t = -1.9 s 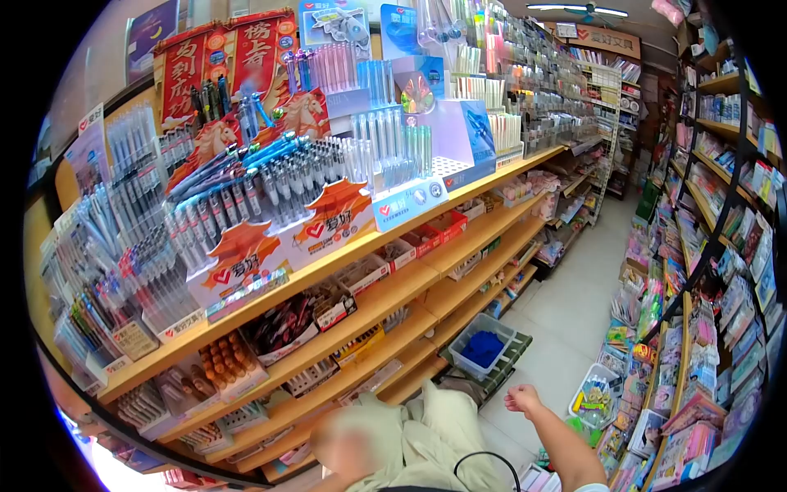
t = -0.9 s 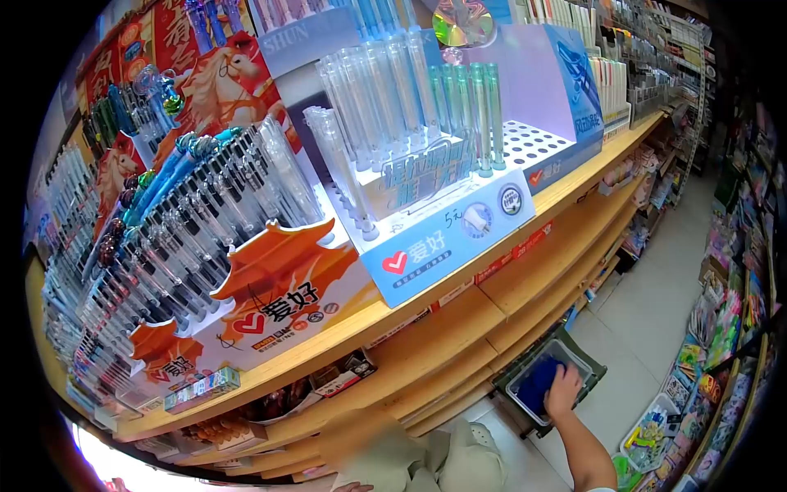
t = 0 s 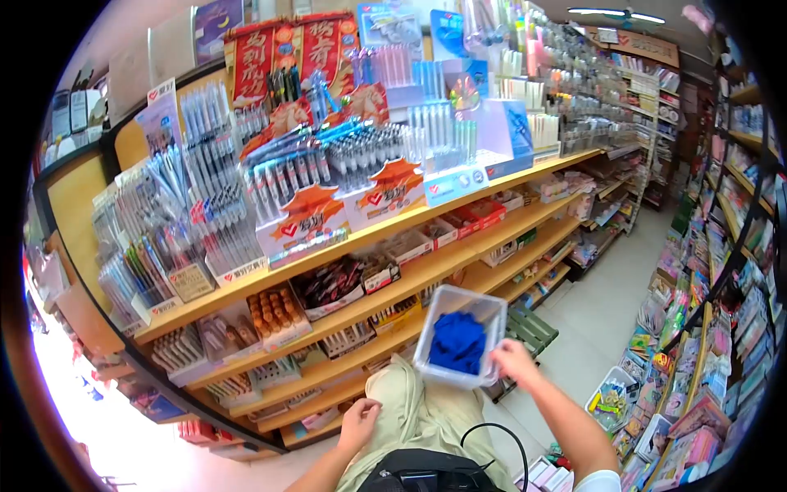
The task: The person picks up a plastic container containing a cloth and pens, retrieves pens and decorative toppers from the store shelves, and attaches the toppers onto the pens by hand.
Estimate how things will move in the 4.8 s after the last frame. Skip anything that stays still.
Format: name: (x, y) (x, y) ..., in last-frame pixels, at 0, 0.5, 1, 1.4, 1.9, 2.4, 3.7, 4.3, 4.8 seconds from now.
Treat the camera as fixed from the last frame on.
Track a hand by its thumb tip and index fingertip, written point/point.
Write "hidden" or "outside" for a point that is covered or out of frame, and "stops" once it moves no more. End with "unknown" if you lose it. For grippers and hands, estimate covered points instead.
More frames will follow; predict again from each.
clear plastic container: (460, 336) (417, 378) (412, 383) (402, 379) (400, 379) (386, 391) stops
blue cloth: (456, 342) (413, 387) (409, 388) (481, 287) (532, 347) (545, 353) (436, 368) (430, 371) (443, 357)
left hand: (378, 408)/(378, 406) (384, 409)/(374, 396) (379, 419)/(368, 406) (371, 414)/(364, 401) (371, 413)/(362, 392) (412, 401)/(419, 399) (376, 323)/(382, 323) (384, 332)/(390, 333) (377, 332)/(382, 334)
right hand: (492, 354)/(490, 354) (451, 403)/(459, 387) (413, 368)/(408, 361) (546, 232)/(523, 221) (567, 314)/(545, 306) (583, 332)/(556, 320) (418, 362)/(415, 357) (411, 357)/(408, 352) (421, 340)/(417, 343)

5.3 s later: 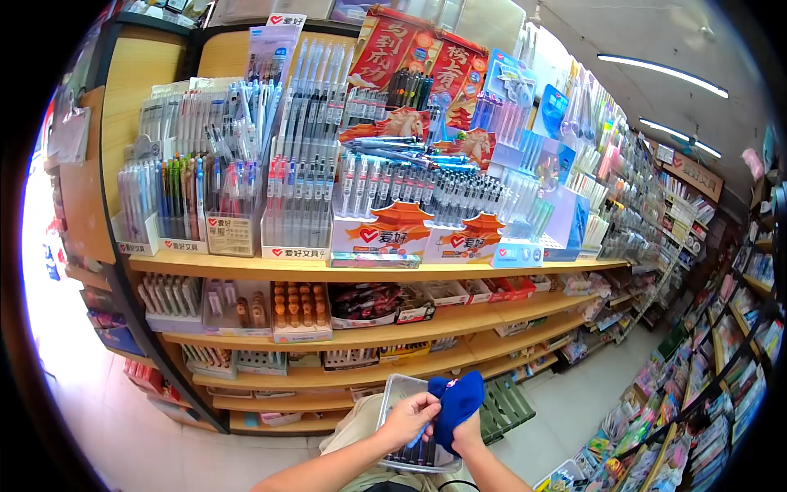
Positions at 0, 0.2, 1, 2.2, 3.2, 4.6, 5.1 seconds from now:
blue cloth: (457, 405) (452, 412) (448, 414) (442, 425) (450, 428) (466, 413) (466, 411)
blue pen with purple topper: (429, 415) (426, 421) (421, 409) (405, 425) (409, 423) (411, 429) (415, 429)
left hand: (439, 404)/(441, 409) (430, 408)/(436, 417) (425, 410)/(426, 404) (406, 410)/(423, 411) (410, 423)/(423, 417) (413, 427)/(419, 420) (418, 428)/(422, 423)
right hand: (448, 394)/(438, 390) (450, 394)/(430, 389) (441, 400)/(444, 398) (427, 422)/(421, 410) (436, 429)/(437, 417) (433, 434)/(439, 424) (439, 433)/(444, 426)

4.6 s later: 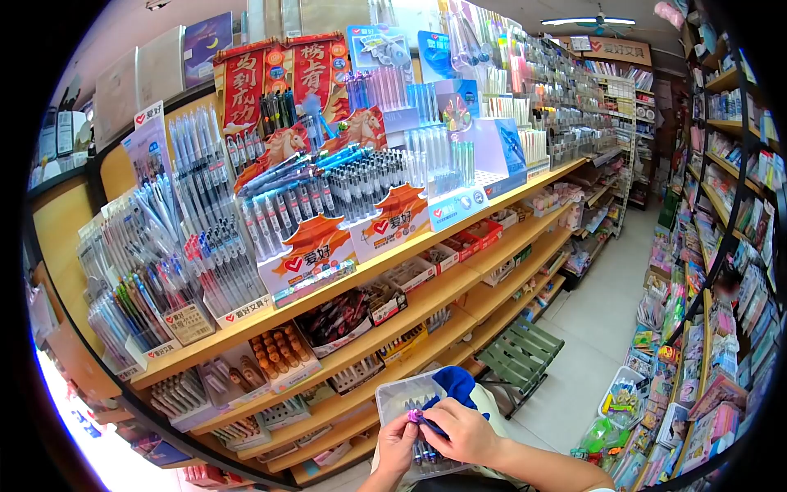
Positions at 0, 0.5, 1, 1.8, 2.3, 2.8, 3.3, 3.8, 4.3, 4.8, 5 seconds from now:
right hand: (428, 426)/(427, 415) (434, 422)/(433, 415) stops

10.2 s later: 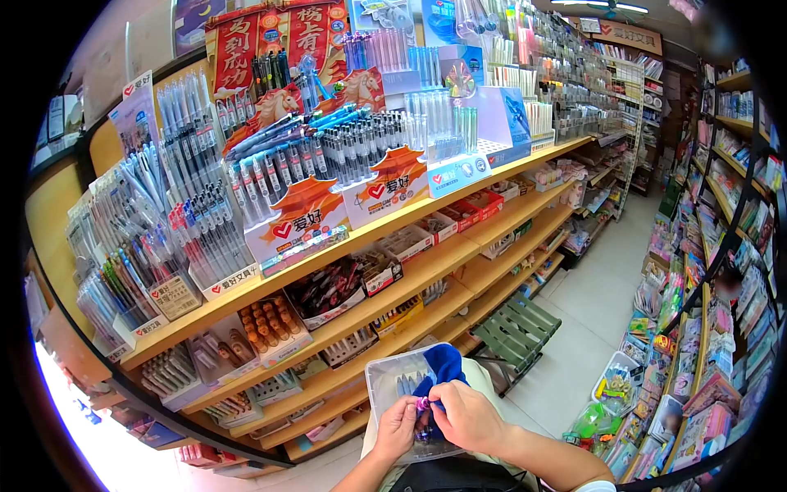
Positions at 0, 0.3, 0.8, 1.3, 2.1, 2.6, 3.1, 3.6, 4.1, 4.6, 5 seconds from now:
blue cloth: (441, 370) (442, 371) (442, 371) (444, 371) (442, 372) (444, 372) (446, 372) (439, 375) (446, 385) (455, 382) (460, 374)
blue pen with purple topper: (421, 412) (419, 412) (412, 410) (415, 411) (420, 411) (412, 413) (415, 414) (421, 414) (351, 338) (351, 104) (355, 109)
left hand: (414, 404)/(427, 405) (411, 403)/(424, 406) (401, 401)/(418, 406) (406, 402)/(420, 403) (416, 404)/(423, 402) (403, 403)/(418, 406) (407, 403)/(421, 407) (413, 403)/(426, 408) (351, 322)/(366, 322) (354, 114)/(364, 106) (369, 114)/(365, 99)
right hand: (434, 407)/(437, 396) (433, 408)/(436, 397) (436, 408)/(437, 395) (430, 411)/(435, 400) (429, 411)/(435, 400) (432, 411)/(438, 398) (431, 414)/(434, 402) (431, 413)/(435, 399) (436, 410)/(435, 396) (442, 427)/(441, 418) (455, 412)/(453, 404)

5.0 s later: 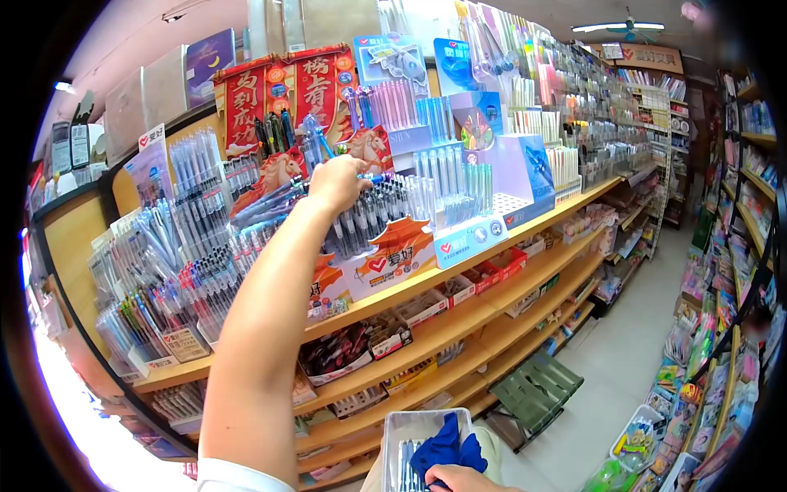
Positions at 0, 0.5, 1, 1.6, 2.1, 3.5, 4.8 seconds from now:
blue cloth: (446, 451) (433, 469) (430, 466) (428, 464) (430, 446) (415, 456) (414, 469)
gray pen with decorative topper: hidden hidden hidden (418, 452) (409, 449) (416, 452) (398, 443)
left hand: (367, 184)/(363, 166) (416, 412)/(425, 408) (389, 470)/(403, 466) (397, 446)/(403, 441) (413, 453)/(414, 449) (425, 469)/(419, 462) (393, 433)/(407, 435)
right hand: (434, 486)/(434, 478) (444, 460)/(447, 452) (454, 441)/(457, 435) (460, 439)/(460, 433) (431, 402)/(432, 399) (415, 448)/(414, 442) (409, 458)/(399, 459)

